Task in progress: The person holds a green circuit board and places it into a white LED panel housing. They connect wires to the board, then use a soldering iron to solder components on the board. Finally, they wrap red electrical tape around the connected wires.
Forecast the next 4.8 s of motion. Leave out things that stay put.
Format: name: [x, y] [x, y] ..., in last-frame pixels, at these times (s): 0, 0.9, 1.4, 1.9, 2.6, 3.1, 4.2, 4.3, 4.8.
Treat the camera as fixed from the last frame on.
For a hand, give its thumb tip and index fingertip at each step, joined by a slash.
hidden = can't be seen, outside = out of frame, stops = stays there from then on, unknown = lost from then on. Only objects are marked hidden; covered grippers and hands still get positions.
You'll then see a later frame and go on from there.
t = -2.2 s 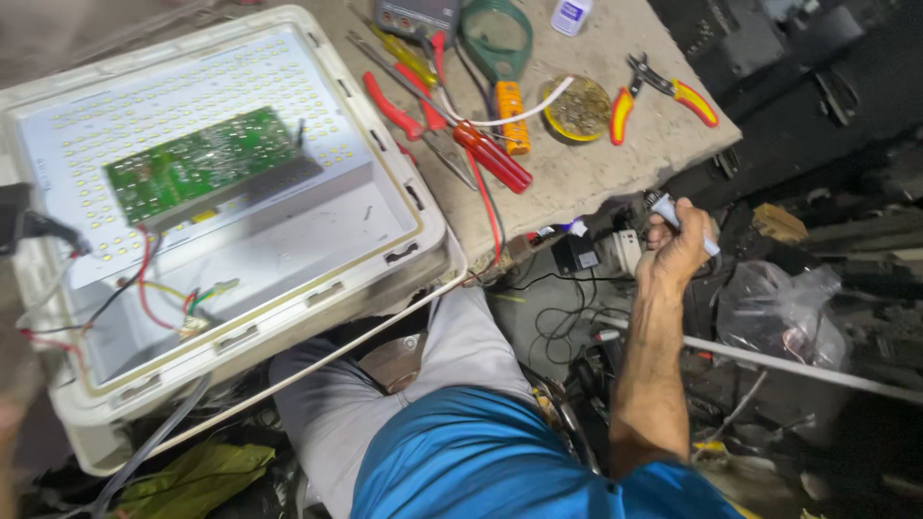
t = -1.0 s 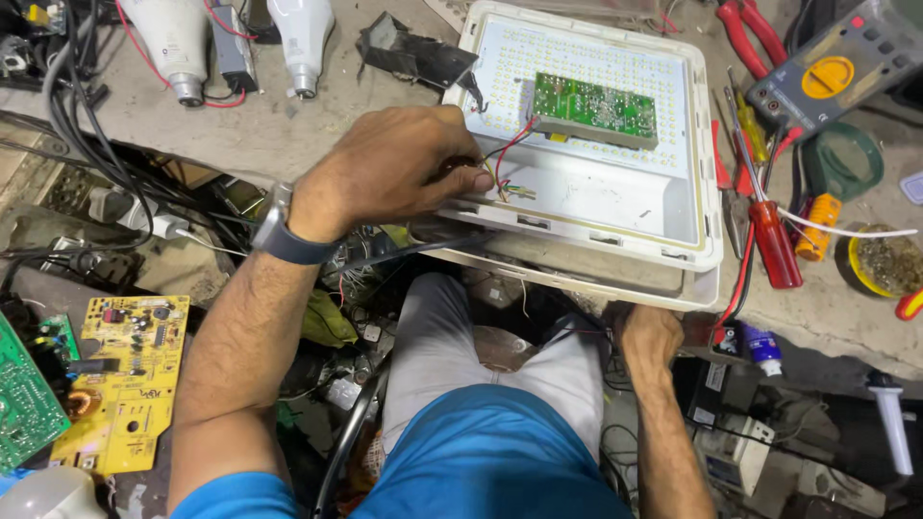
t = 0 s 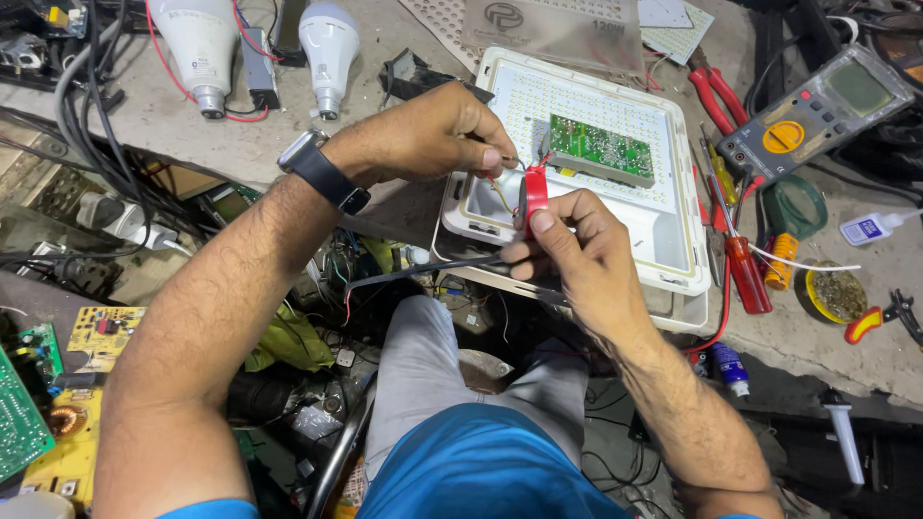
roll of red electrical tape: [534, 199] [509, 186] [509, 185] [505, 184] [540, 135] [553, 110] [535, 140] [542, 132] [556, 111]
green circuit board: [600, 150] [600, 150] [600, 150] [600, 150] [653, 151] hidden [698, 146] stops
red and black wires: [522, 166] [534, 165] hidden hidden [552, 155] [556, 170] [561, 146] [563, 145] [586, 192]
left hand: [516, 163]/[530, 161] [516, 165]/[516, 161] [531, 132]/[512, 137] [530, 153]/[522, 145] [537, 134]/[524, 120] [539, 145]/[540, 119] [529, 138]/[550, 96] [529, 136]/[545, 97] [555, 134]/[544, 131]
right hand: [537, 217]/[526, 222] [514, 197]/[512, 207] [527, 167]/[518, 164] [527, 165]/[523, 160] [499, 159]/[542, 138] [547, 83]/[547, 116] [513, 175]/[550, 116] [516, 158]/[558, 103] [544, 121]/[543, 134]

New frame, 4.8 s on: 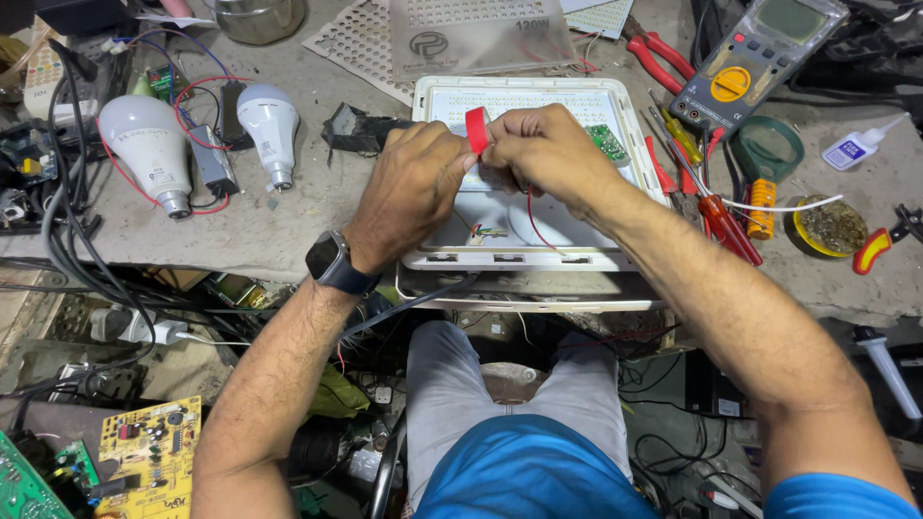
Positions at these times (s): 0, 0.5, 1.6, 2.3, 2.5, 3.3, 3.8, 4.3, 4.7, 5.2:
roll of red electrical tape: [477, 131] [493, 115] [499, 185] [491, 174] [478, 151] [479, 155] [475, 150] [455, 116] [480, 133] [482, 164]
red and black wires: [528, 199] [508, 176] [500, 215] [503, 208] [502, 196] [519, 199] [523, 205] [481, 148] [476, 150] [470, 152]
left hand: [480, 154]/[471, 153] [487, 145]/[479, 159] [480, 151]/[468, 160] [475, 140]/[465, 153] [479, 146]/[474, 157] [482, 159]/[473, 170] [492, 168]/[483, 107] [484, 140]/[468, 59] [495, 180]/[493, 74] [511, 199]/[504, 95]
right hand: [467, 144]/[474, 155] [494, 129]/[492, 135] [481, 164]/[480, 154] [486, 170]/[466, 140] [473, 182]/[478, 114] [488, 156]/[501, 137] [493, 169]/[496, 150] [492, 154]/[501, 158] [493, 154]/[505, 161] [499, 144]/[514, 147]

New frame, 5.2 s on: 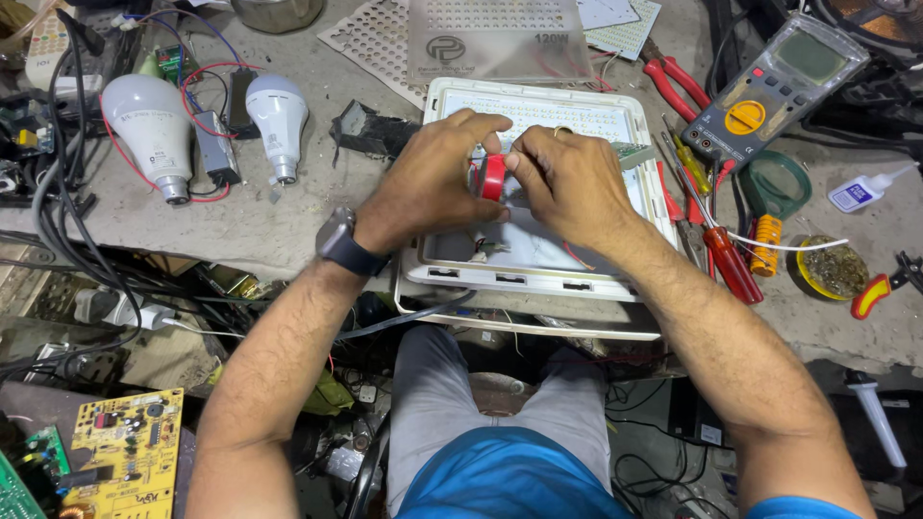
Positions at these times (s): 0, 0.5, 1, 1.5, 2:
roll of red electrical tape: [492, 177] [499, 136] [496, 157] [498, 175] [496, 140]
left hand: [519, 215]/[521, 111] [517, 178]/[511, 62] [503, 189]/[502, 97] [497, 171]/[494, 129] [515, 181]/[502, 121]

